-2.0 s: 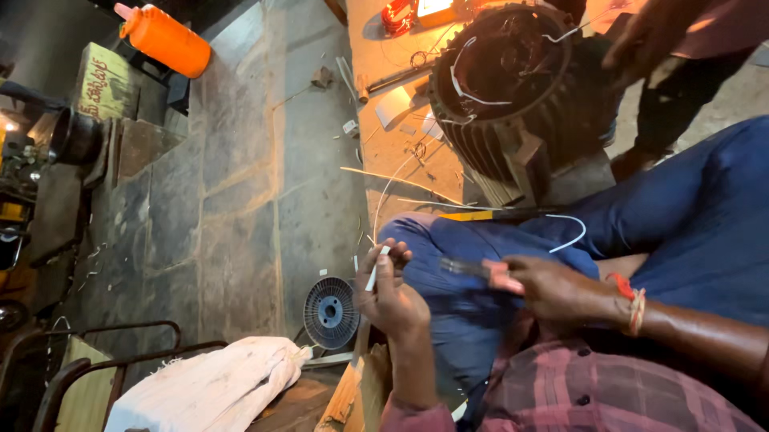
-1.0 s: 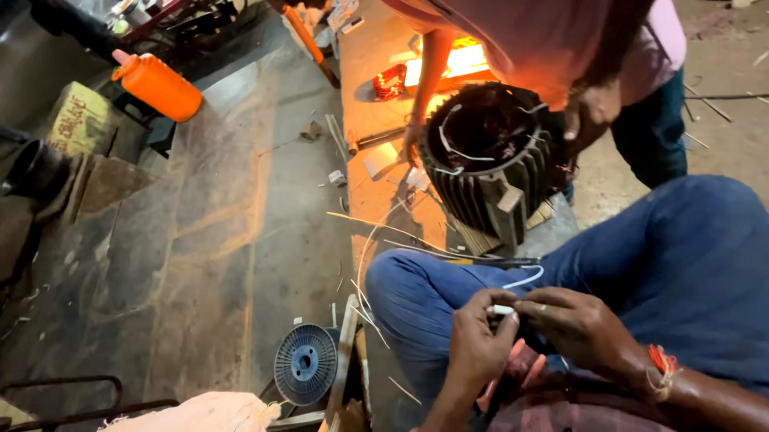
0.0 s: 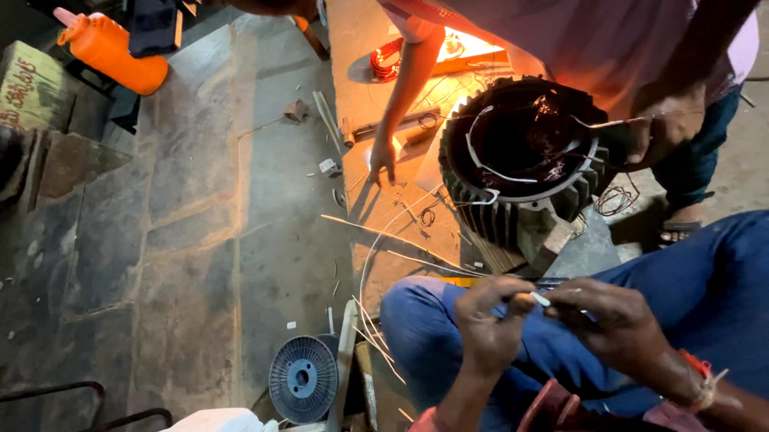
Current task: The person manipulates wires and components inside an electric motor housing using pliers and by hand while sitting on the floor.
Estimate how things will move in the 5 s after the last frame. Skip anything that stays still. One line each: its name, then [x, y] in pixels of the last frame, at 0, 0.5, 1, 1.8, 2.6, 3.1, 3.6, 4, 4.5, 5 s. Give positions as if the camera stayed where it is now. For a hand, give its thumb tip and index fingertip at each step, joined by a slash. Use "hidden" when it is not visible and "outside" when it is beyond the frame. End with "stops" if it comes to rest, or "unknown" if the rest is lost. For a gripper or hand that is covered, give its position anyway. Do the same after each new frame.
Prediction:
short white insulating sleeve: [541, 300] [611, 222] [592, 181] [600, 185] [581, 191] [594, 197] [572, 203] [534, 199] stops
copper motor lead with white sleeving: [483, 199] [514, 199] [547, 198] [550, 195] hidden hidden hidden [520, 205] [532, 207] [529, 203]
left hand: [537, 294]/[529, 286] [527, 186]/[527, 173] [540, 207]/[541, 190] [537, 209]/[541, 190] [540, 215]/[540, 193] [543, 215]/[544, 195] [540, 212]/[544, 194] [522, 211]/[527, 195] [522, 213]/[533, 199] [510, 209]/[525, 194]
right hand: [552, 312]/[549, 296] [603, 240]/[595, 223] [583, 193]/[611, 149] [593, 196]/[616, 158] [563, 199]/[568, 183] [586, 203]/[579, 200] [564, 214]/[578, 180] [533, 208]/[545, 178] [533, 204]/[538, 188] [530, 205]/[531, 193]

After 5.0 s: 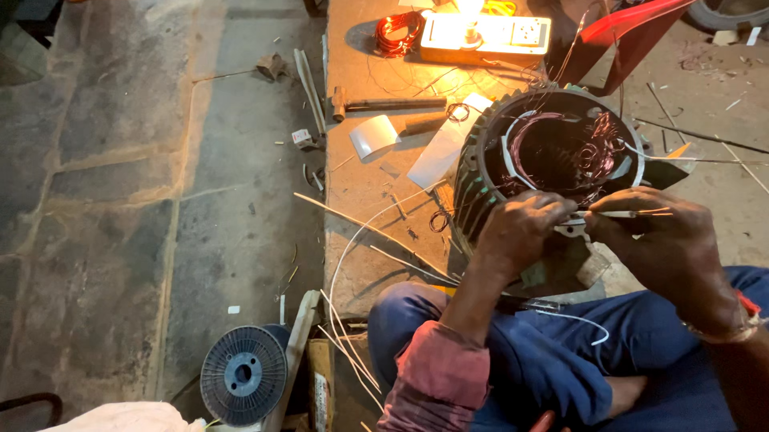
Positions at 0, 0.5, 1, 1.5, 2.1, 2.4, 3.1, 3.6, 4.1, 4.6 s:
short white insulating sleeve: [607, 214] [602, 213] [611, 206] [716, 254] hidden hidden hidden hidden hidden [562, 368]
copper motor lead with white sleeving: [577, 215] [573, 210] [545, 203] [598, 201] [586, 213] [576, 209] [572, 197] [566, 180] [605, 194] [640, 199]
left hand: [551, 217]/[572, 204] [557, 207]/[571, 194] [520, 184]/[534, 165] [570, 200]/[582, 192] [563, 202]/[582, 189] [550, 202]/[567, 188] [543, 199]/[561, 185] [552, 193]/[561, 181] [595, 195]/[604, 186] [626, 201]/[630, 194]
right hand: [593, 220]/[596, 207] [582, 217]/[584, 203] [591, 209]/[595, 198] [712, 261]/[713, 256] [526, 412]/[515, 396] [510, 424]/[498, 406] [587, 207]/[587, 190] [577, 192]/[578, 177] [619, 197]/[617, 183] [666, 204]/[647, 198]

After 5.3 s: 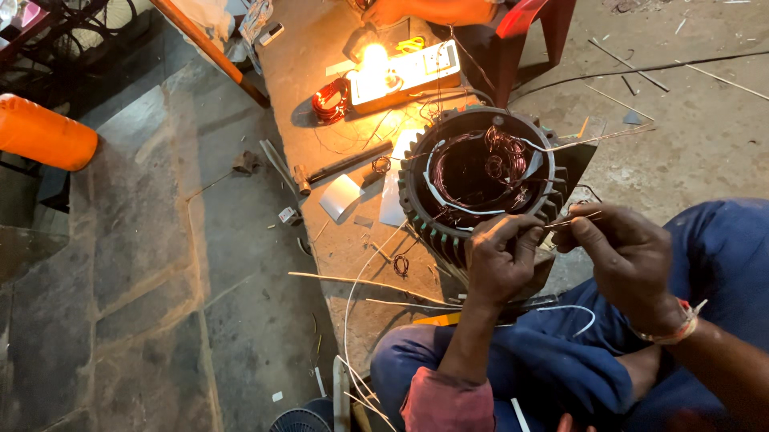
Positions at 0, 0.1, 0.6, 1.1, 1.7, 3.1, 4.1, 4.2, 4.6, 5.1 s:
copper motor lead with white sleeving: [554, 224] [555, 225] [546, 215] [555, 204] [557, 200] [544, 205] [540, 201] [539, 202] [541, 207] [554, 216]
copper motor lead with white sleeving: [555, 148] [555, 148] [555, 148] [550, 189] [547, 179] [537, 180] [529, 183] [528, 183] [529, 188] [542, 196]
left hand: [540, 225]/[538, 223] [540, 229]/[539, 224] [526, 220]/[525, 217] [542, 207]/[542, 198] [552, 198]/[552, 197] [539, 201]/[550, 199] [538, 205]/[544, 205] [536, 204]/[542, 202] [538, 208]/[544, 205] [548, 211]/[553, 209]
right hand: [578, 224]/[572, 210] [581, 227]/[575, 213] [692, 105]/[613, 117] [576, 209]/[558, 211] [567, 221]/[554, 211] [561, 196]/[552, 221] [571, 218]/[548, 198] [580, 224]/[542, 203] [559, 229]/[540, 204] [567, 209]/[558, 227]

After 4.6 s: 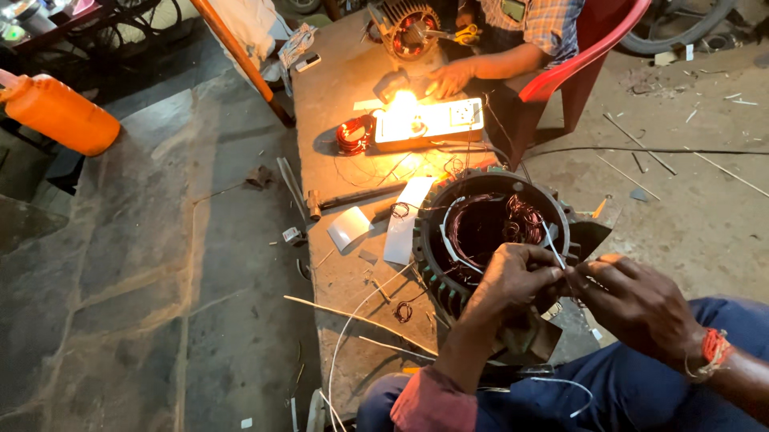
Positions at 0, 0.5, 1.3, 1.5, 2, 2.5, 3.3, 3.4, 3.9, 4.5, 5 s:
copper motor lead with white sleeving: [566, 271] [577, 282] [586, 273] [589, 272] [583, 270] [582, 273] [586, 272] [586, 275] [580, 268] [572, 273] [586, 270]
copper motor lead with white sleeving: [555, 251] [566, 260] [571, 250] [572, 249] [571, 251] [570, 252] [568, 248] [568, 250] [566, 247] [559, 253] [570, 249]
left hand: [562, 272]/[568, 269] [571, 277]/[576, 275] [587, 274]/[579, 278] [585, 277]/[576, 282] [583, 269]/[585, 274] [581, 268]/[580, 270] [581, 274]/[574, 276] [581, 274]/[572, 275] [581, 271]/[575, 272] [576, 272]/[572, 274] [584, 272]/[577, 277]
right hand: [583, 296]/[566, 269] [591, 277]/[579, 293] [599, 281]/[590, 282] [611, 292]/[602, 271] [622, 299]/[584, 267] [586, 293]/[592, 278] [604, 293]/[611, 308] [613, 287]/[617, 278] [596, 285]/[593, 270] [599, 304]/[577, 269] [610, 282]/[612, 302]

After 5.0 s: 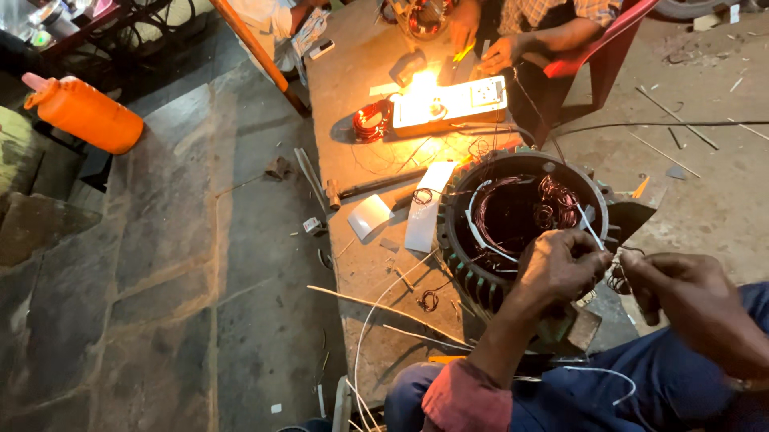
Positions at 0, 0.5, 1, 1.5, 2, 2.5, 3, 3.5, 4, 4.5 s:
copper motor lead with white sleeving: [610, 256] [607, 254] [612, 257] [611, 258] [609, 259] [608, 277] [591, 250] [585, 251] [613, 257] [608, 250]
copper motor lead with white sleeving: [594, 234] [591, 234] [596, 235] [595, 237] [591, 233] [602, 256] [585, 225] [575, 218] [602, 227] [596, 220]
left hand: [609, 257]/[601, 263] [607, 255]/[600, 262] [609, 255]/[604, 263] [613, 257]/[604, 264] [607, 256]/[595, 261] [642, 279]/[614, 276] [604, 247]/[575, 237] [588, 233]/[566, 245] [611, 249]/[596, 252] [605, 245]/[593, 247]
right hand: [636, 267]/[638, 288] [614, 285]/[606, 260] [663, 283]/[641, 265] [634, 264]/[645, 291] [632, 251]/[622, 273] [683, 285]/[671, 302] [676, 305]/[676, 299] [677, 302]/[675, 298] [701, 396]/[697, 383] outside

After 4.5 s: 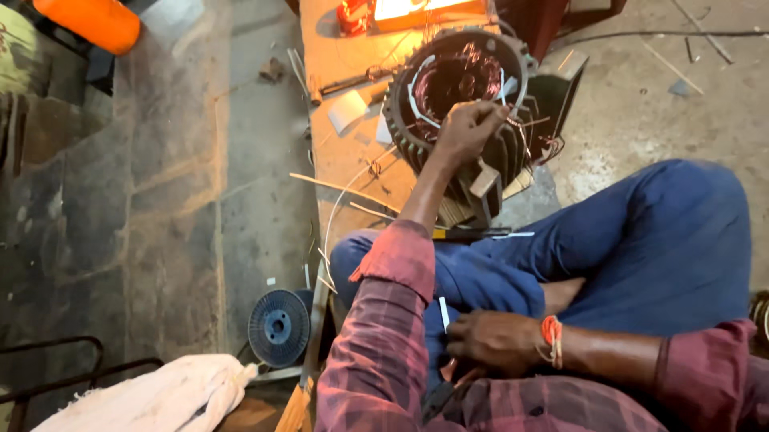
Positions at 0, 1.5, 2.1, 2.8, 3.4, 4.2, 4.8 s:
red-handled pliers: [454, 377] [573, 186] [569, 177] [584, 221] [579, 171] [573, 171] [568, 209]
copper motor lead with white sleeving: [512, 120] [522, 125] [522, 127] [523, 128] stops
left hand: [505, 113]/[503, 120] [521, 113]/[513, 123] [521, 115]/[512, 125] [523, 111]/[512, 120] [522, 116]/[510, 126] stops
right hand: [463, 390]/[452, 362] [579, 202]/[580, 174] [574, 181]/[579, 163] [591, 248]/[585, 236] [587, 188]/[596, 157] [577, 188]/[586, 161] [583, 215]/[566, 242]

